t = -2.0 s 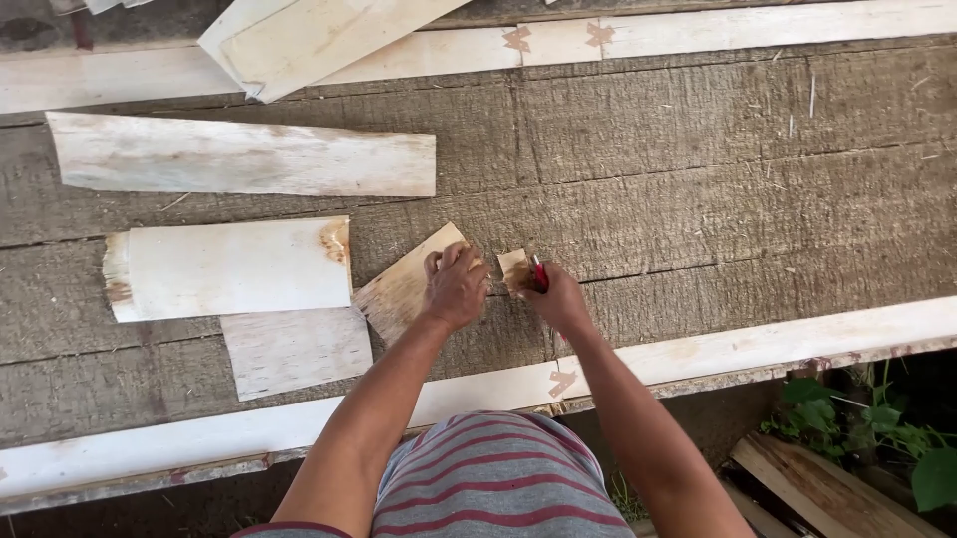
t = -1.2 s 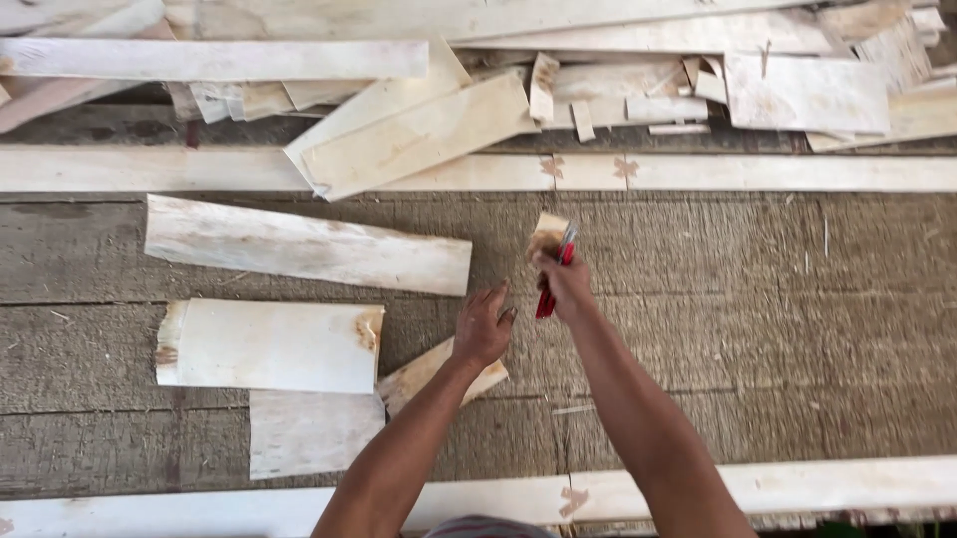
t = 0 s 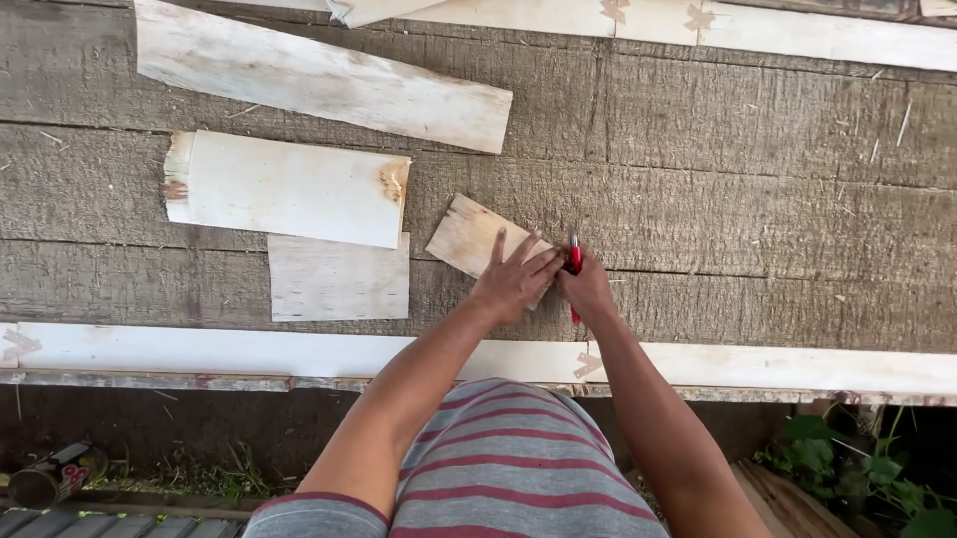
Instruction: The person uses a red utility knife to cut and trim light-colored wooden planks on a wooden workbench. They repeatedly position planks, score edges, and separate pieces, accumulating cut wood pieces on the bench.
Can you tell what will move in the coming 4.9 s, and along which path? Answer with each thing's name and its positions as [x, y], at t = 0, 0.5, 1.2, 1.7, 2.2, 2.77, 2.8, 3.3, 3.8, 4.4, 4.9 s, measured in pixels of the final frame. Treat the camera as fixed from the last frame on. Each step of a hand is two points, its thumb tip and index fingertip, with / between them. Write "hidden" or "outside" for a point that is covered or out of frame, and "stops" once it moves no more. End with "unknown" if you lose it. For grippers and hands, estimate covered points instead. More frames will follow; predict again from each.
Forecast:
red utility knife: [576, 269] [575, 281] [578, 280] [522, 292] [427, 286] [416, 316] [415, 316] [367, 303] [207, 267] [121, 257] [218, 290]
short brown-stained veneer piece: [492, 251] [509, 262] [496, 256] [440, 287] [340, 294] [328, 303] [328, 304] [283, 300] [126, 275] [37, 269] [147, 301]
short gray-speckled veneer piece: [338, 279] [338, 279] [338, 279] [338, 279] [338, 279] [335, 259] [336, 259] [287, 251] [123, 223] [32, 205] [25, 185]
left hand: [531, 306]/[562, 260] [467, 245]/[457, 220] [427, 238]/[420, 227] [380, 269]/[373, 261] [290, 288]/[272, 272] [266, 276]/[264, 270] [264, 276]/[263, 269] [216, 283]/[211, 275] [36, 261]/[38, 253] outside [94, 277]/[93, 262]
right hand: [557, 275]/[559, 267] [551, 283]/[557, 268] [556, 281]/[561, 269] [499, 304]/[505, 287] [400, 292]/[423, 284] [394, 313]/[407, 312] [395, 315]/[408, 312] [343, 301]/[361, 299] [174, 275]/[204, 260] [91, 270]/[109, 255] [197, 296]/[210, 283]

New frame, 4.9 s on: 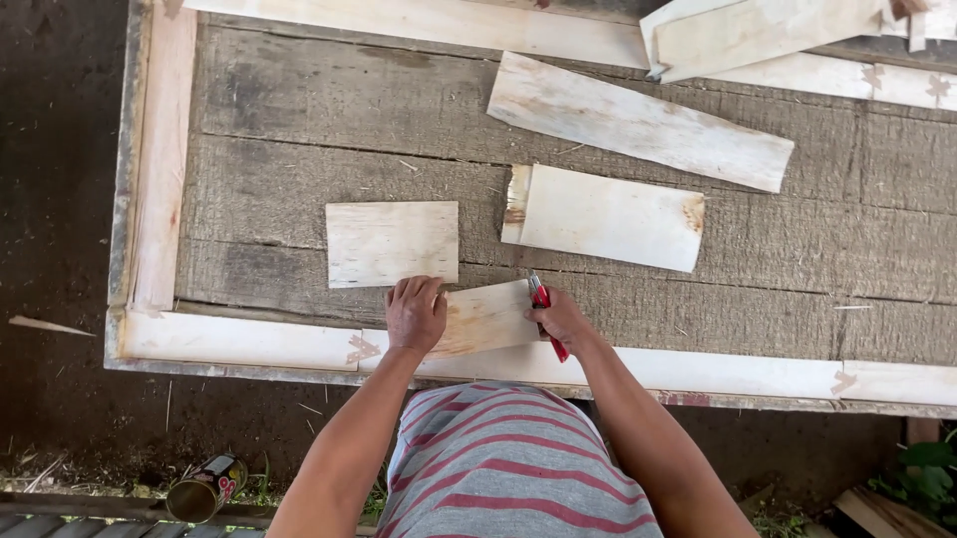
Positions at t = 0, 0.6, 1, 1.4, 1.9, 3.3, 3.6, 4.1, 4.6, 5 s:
red utility knife: [544, 309] [523, 289] [527, 290] [610, 283] [711, 277] [817, 299] [829, 291] [836, 264] [822, 262] [806, 258]
short brown-stained veneer piece: [478, 318] [454, 280] stops
smooth cream veneer sheet: [612, 218] [612, 218] [612, 218] [612, 218] [621, 222] [718, 252] stops
left hand: [442, 296]/[441, 282] [407, 281]/[400, 259] [402, 288]/[399, 273] [503, 261]/[497, 241] [560, 240]/[538, 221] [781, 281]/[783, 240] [772, 284]/[779, 239] stops
right hand: [526, 315]/[532, 303] [502, 289]/[512, 284] [510, 300]/[515, 288] [591, 278]/[601, 270] [696, 267]/[707, 259] [796, 294]/[807, 287] [815, 282]/[819, 280] [831, 251]/[822, 252] [817, 253]/[823, 240] [791, 254]/[797, 263]

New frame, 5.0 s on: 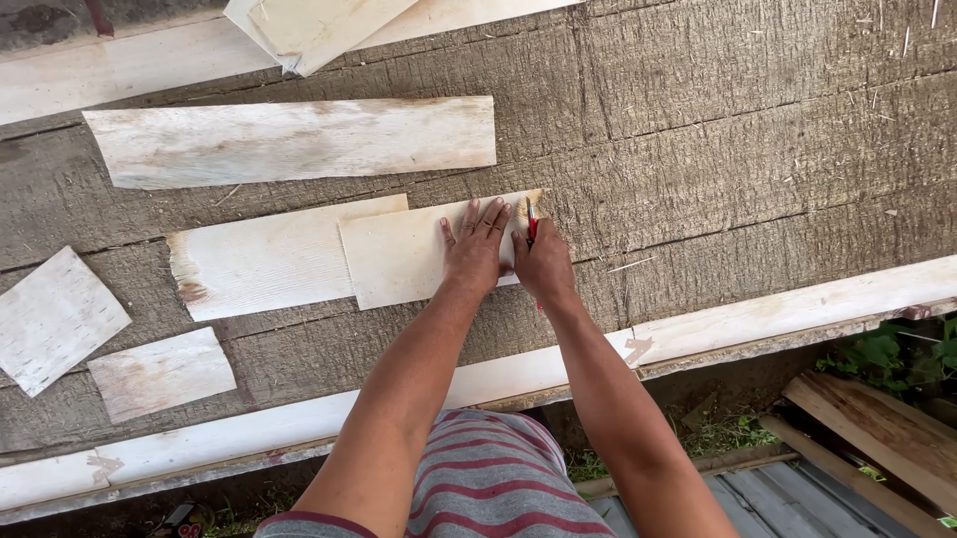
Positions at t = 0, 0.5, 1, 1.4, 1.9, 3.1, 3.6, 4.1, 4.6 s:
red utility knife: [532, 233] [527, 219] [522, 213] [528, 254] [534, 301] [529, 231] [536, 256] [539, 302] [555, 339]
right hand: [511, 235]/[529, 240] [506, 227]/[523, 232] [514, 230]/[526, 230] [521, 273]/[530, 274] [524, 322]/[544, 309] [513, 223]/[526, 224] [523, 252]/[534, 247] [524, 299]/[533, 298] [536, 326]/[542, 324]

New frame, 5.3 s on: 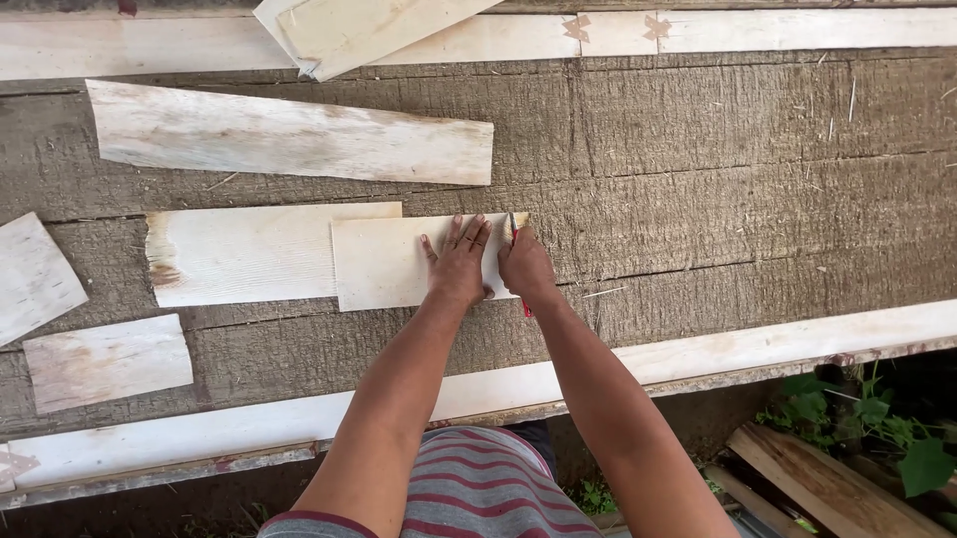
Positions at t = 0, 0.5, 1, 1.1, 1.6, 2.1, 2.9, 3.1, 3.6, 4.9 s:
red utility knife: [516, 250] [522, 261] [523, 276] [524, 282] [523, 309] [522, 343] [517, 255] [516, 256] [516, 262] [520, 337]
right hand: [504, 245]/[516, 246] [508, 243]/[516, 245] [503, 267]/[517, 265] [503, 276]/[517, 271] [512, 298]/[522, 295] [499, 331]/[513, 327] [504, 242]/[513, 246] [501, 243]/[511, 246] [500, 246]/[510, 248] [506, 321]/[515, 322]

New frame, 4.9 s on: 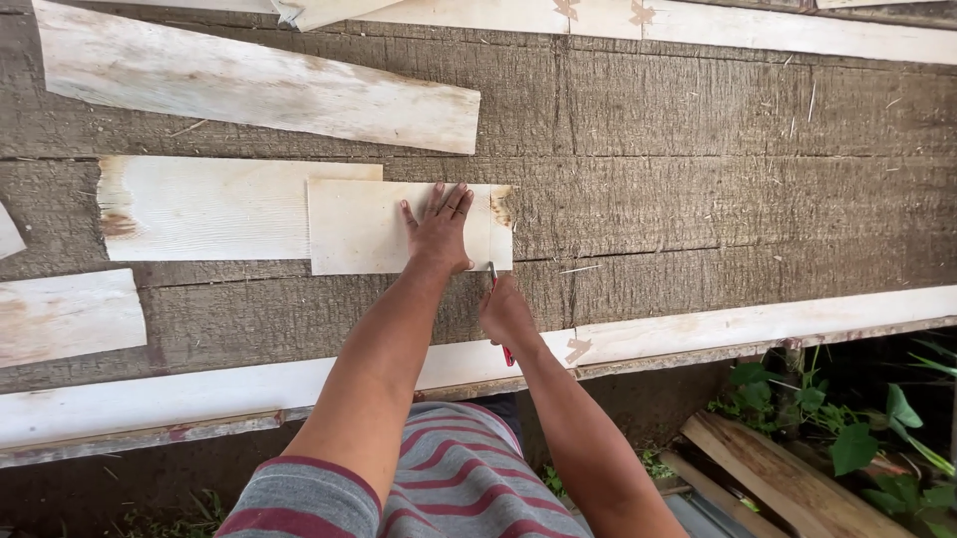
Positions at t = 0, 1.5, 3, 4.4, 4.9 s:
red utility knife: [501, 311] [502, 243] [499, 230] [549, 236] [599, 43]
narrow knotted veneer offcut: hidden hidden hidden [534, 198] outside
left hand: [470, 265]/[468, 196] [469, 268]/[473, 195] [468, 267]/[472, 196] [511, 228]/[511, 194] [537, 104]/[533, 74]
right hand: [488, 294]/[496, 296] [488, 230]/[498, 231] [486, 211]/[493, 215] [530, 222]/[542, 222] [592, 16]/[604, 23]

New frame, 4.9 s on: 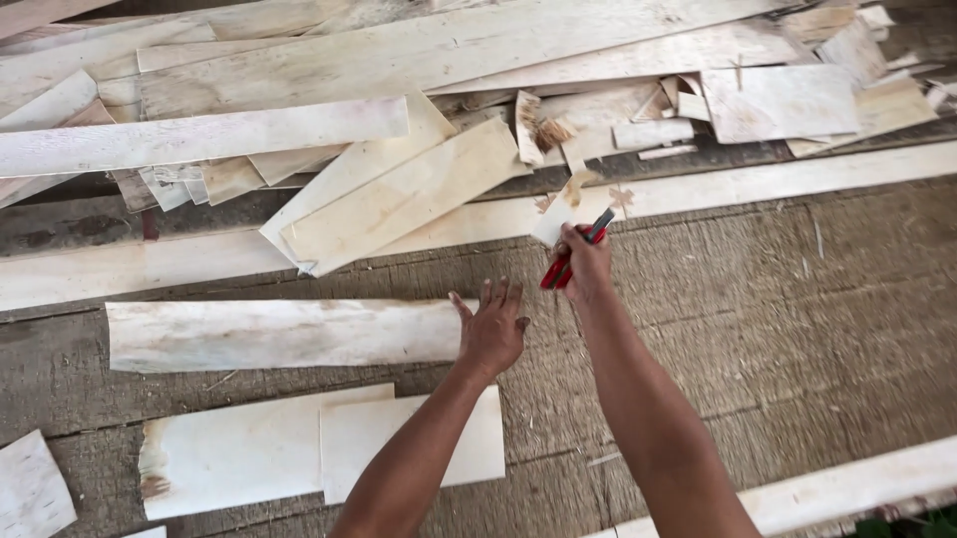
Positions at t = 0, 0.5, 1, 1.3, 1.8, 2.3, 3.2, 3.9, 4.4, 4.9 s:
red utility knife: [577, 250] [554, 277] [517, 445] [512, 469] [510, 505] [483, 515] [422, 488] [510, 524] [512, 513] [570, 504]
smooth cream veneer sheet: [411, 444] [411, 444] [412, 455] [409, 461] [392, 516] outside stops
veneer sheet with ragged brown end: [257, 453] [257, 453] [257, 453] [257, 453] [257, 453] [257, 453] [261, 456] [453, 472] [463, 441] [469, 445]
narrow knotted veneer offcut: [562, 209] [547, 148] hidden hidden hidden hidden hidden hidden hidden hidden
left hand: [526, 315]/[519, 284] [499, 373]/[495, 341] [437, 481]/[415, 442] [346, 497]/[324, 471] outside/[301, 537] outside [256, 494]/[253, 483] [425, 449]/[431, 421] [473, 421]/[473, 393] [519, 488]/[521, 425]
right hand: [565, 230]/[579, 232] [538, 260]/[553, 263] [495, 444]/[511, 439] [488, 460]/[503, 455] [486, 505]/[496, 493] [462, 511]/[472, 505] [393, 497]/[405, 476] [494, 505]/[508, 487] [510, 473]/[516, 469] [559, 476]/[564, 479]

